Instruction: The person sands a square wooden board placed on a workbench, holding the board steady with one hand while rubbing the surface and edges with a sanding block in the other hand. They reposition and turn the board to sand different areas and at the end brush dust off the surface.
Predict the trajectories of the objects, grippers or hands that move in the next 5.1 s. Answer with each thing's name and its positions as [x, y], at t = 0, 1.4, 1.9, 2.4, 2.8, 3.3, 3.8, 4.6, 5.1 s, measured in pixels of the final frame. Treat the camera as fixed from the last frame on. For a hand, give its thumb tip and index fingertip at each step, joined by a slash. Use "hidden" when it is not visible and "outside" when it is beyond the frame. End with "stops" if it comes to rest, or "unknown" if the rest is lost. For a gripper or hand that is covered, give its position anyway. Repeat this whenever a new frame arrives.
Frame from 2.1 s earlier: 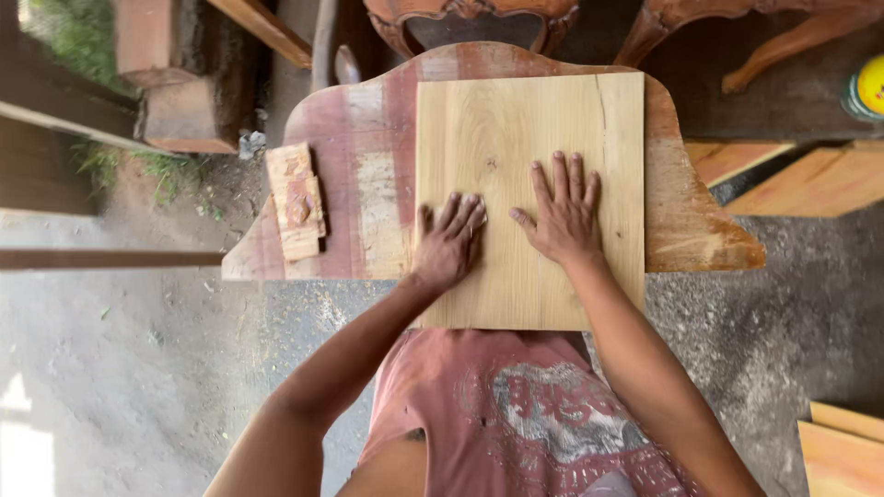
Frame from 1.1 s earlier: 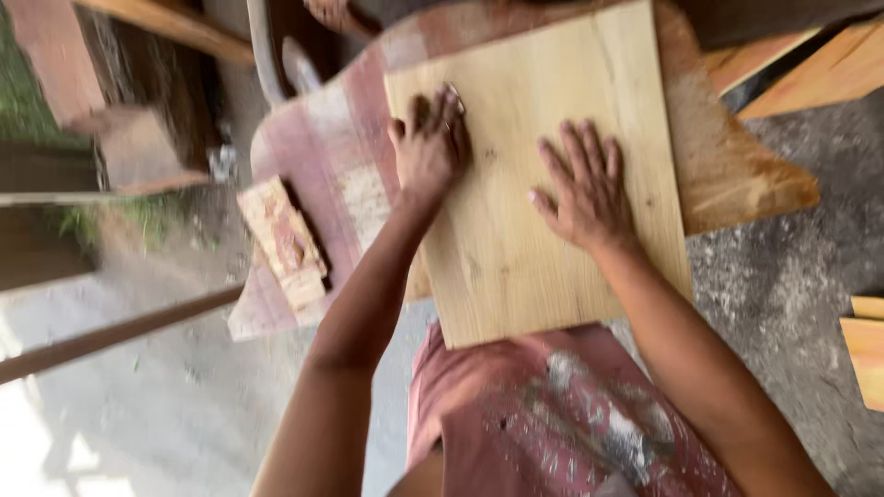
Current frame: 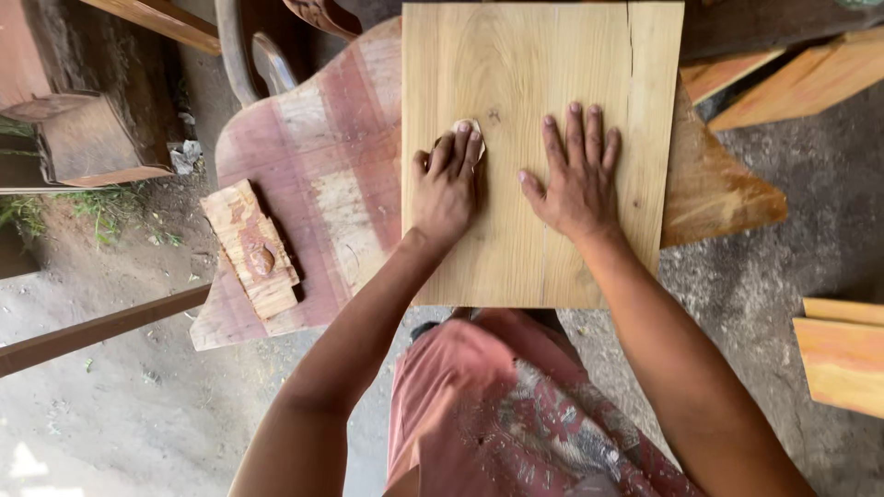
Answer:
small folded piece of sandpaper: [467, 138] [468, 89] [476, 2] [493, 31] [484, 36] [500, 89] [493, 139] [513, 130] [515, 172]
left hand: [476, 143]/[473, 105] [480, 87]/[472, 50] [500, 48]/[486, 12] [504, 69]/[495, 36] [496, 76]/[487, 36] [509, 87]/[503, 46] [498, 144]/[499, 98] [519, 137]/[525, 96] [519, 173]/[532, 126]
right hand: [523, 175]/[551, 118] [519, 176]/[549, 117] [520, 162]/[551, 100] [522, 161]/[549, 102] [522, 158]/[547, 99] [523, 162]/[549, 102] [520, 165]/[549, 105] [539, 162]/[561, 115] [561, 162]/[571, 117]

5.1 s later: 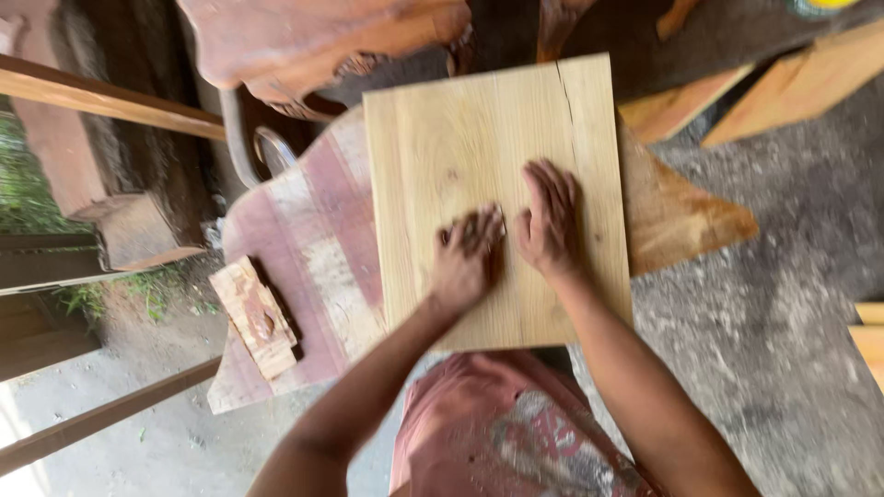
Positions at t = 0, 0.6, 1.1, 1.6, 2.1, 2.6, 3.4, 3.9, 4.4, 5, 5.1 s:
square light wooden board: [501, 207] [498, 204] [497, 199] [492, 201] [491, 206] [489, 203] [488, 176] [491, 171] stops
small folded piece of sandpaper: [492, 221] [501, 75] [481, 71] [461, 354] [610, 296] [633, 336] [498, 137] [462, 92] [477, 122] [501, 138] [493, 115]
left hand: [495, 221]/[500, 178] [509, 124]/[506, 93] [492, 106]/[484, 75] [450, 351]/[463, 340] [508, 330]/[494, 273] [483, 301]/[483, 265] [417, 229]/[373, 223] [414, 220]/[372, 221] [421, 222]/[378, 223] [417, 223]/[382, 234] [414, 224]/[383, 238]
right hand: [529, 208]/[530, 167] [535, 200]/[542, 154] [536, 193]/[539, 154] [534, 288]/[529, 246] [601, 305]/[600, 277] [630, 342]/[620, 313] [483, 177]/[480, 150] [462, 138]/[453, 112] [477, 159]/[463, 133] [478, 141]/[463, 114] [471, 136]/[457, 118]

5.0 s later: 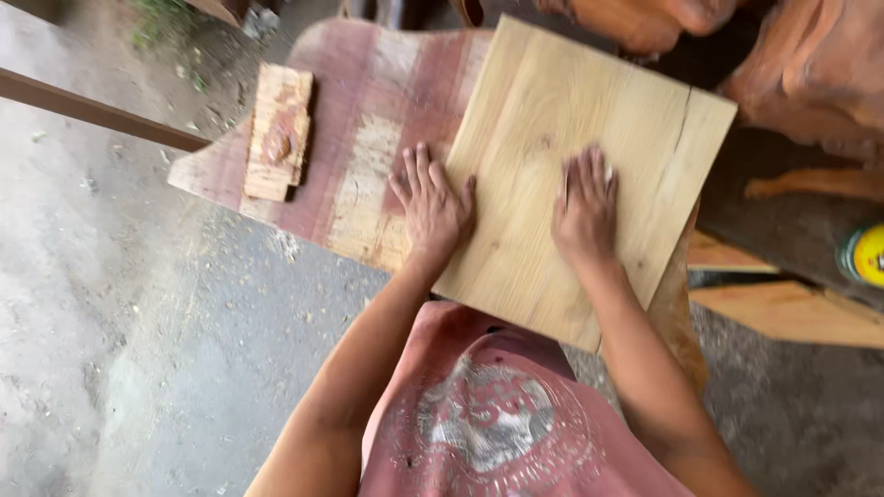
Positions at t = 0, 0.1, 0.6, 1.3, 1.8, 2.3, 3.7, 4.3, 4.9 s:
small folded piece of sandpaper: [590, 171] [601, 149] [612, 67] [546, 167] [543, 155] [595, 66] [529, 55] [472, 126] [545, 76]
right hand: [571, 158]/[579, 126] [570, 149]/[572, 124] [570, 99]/[576, 72] [535, 164]/[539, 131] [527, 172]/[512, 148] [549, 121]/[555, 92] [502, 104]/[492, 87] [473, 117]/[457, 106] [519, 111]/[520, 75]

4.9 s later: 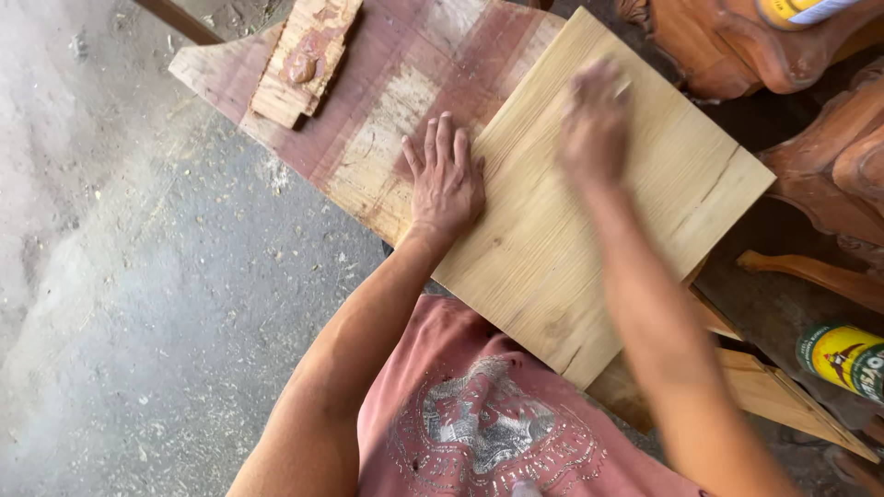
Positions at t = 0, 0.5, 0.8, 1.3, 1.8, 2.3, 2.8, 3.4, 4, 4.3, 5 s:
square light wooden board: [583, 200] [584, 199] [584, 196] [582, 199] [581, 192] [583, 191] [580, 200] [584, 194] [581, 194] [591, 199] [574, 260]
small folded piece of sandpaper: [604, 84] [527, 201] [581, 142] [555, 200] [601, 160] [666, 118] [617, 187] [684, 168] [685, 186] [703, 175] [576, 471]
left hand: [480, 159]/[459, 130] [475, 163]/[460, 132] [475, 160]/[458, 132] [472, 160]/[455, 135] [472, 160]/[453, 138] [470, 160]/[451, 144] [470, 160]/[450, 143] [469, 158]/[450, 137] [465, 159]/[449, 135] [476, 148]/[461, 122] [482, 348]/[513, 303]
right hand: [565, 112]/[578, 75] [531, 195]/[534, 160] [556, 162]/[568, 131] [550, 191]/[555, 156] [574, 180]/[575, 150] [624, 147]/[639, 120] [599, 179]/[621, 151] [640, 172]/[655, 144] [663, 181]/[691, 156] [651, 189]/[677, 158] [562, 467]/[587, 453]

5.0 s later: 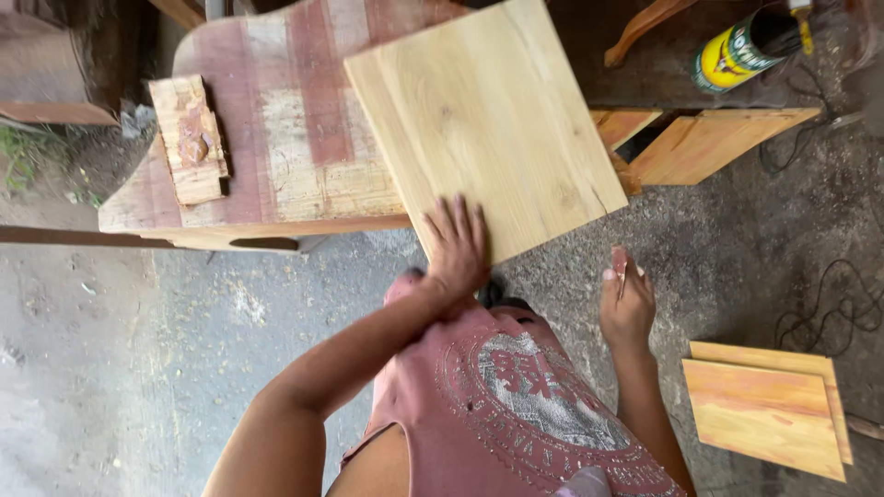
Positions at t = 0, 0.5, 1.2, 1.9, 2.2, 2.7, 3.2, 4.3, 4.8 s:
square light wooden board: [483, 135] [563, 130] [432, 168] [450, 126] [459, 132] [471, 135] stops
small folded piece of sandpaper: [620, 265] [658, 279] [652, 253] [622, 239] [605, 178] [552, 144] [543, 74] [408, 139] [419, 205]
left hand: [486, 255]/[475, 202] [488, 221]/[493, 192] [371, 258]/[369, 255] [405, 240]/[375, 232] [365, 189]/[329, 164] [346, 135]/[329, 109] [351, 142]/[326, 118] [344, 147]/[326, 119] [340, 142]/[320, 113]
right hand: [609, 271]/[616, 248] [648, 282]/[650, 266] [654, 259]/[639, 258] [618, 250]/[617, 224] [588, 186]/[597, 162] [522, 165]/[527, 140] [500, 103]/[504, 77] [436, 110]/[442, 81] [440, 214]/[430, 185]

